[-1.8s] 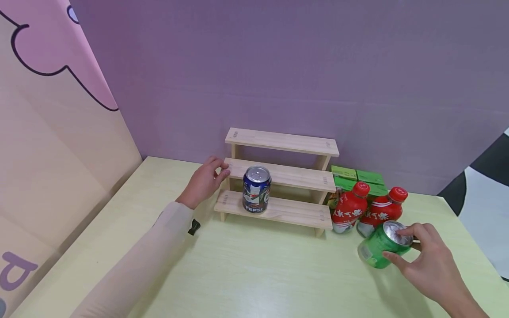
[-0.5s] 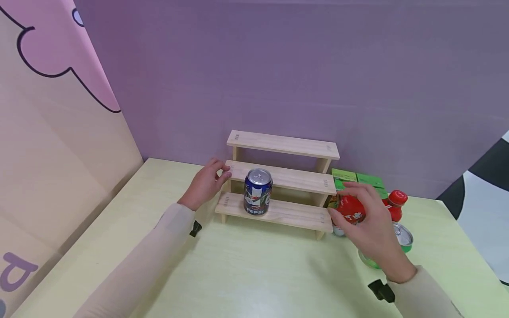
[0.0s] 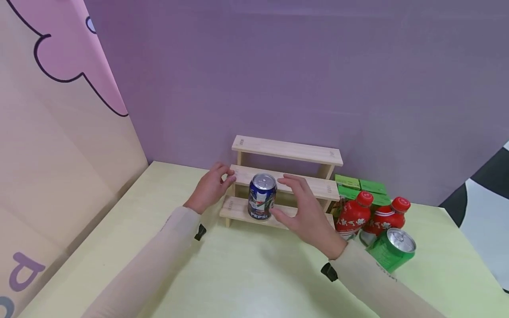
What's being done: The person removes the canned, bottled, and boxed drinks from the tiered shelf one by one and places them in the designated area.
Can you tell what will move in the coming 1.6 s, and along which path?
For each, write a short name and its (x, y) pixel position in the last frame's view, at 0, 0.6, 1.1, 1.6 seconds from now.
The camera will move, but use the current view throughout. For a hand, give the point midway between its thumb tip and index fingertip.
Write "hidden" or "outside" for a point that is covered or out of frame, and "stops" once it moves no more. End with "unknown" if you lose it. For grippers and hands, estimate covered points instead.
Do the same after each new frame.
blue Pepsi can: (262, 197) (261, 197) (269, 198) (303, 211)
right hand: (284, 195) (268, 191) (275, 194) (309, 212)

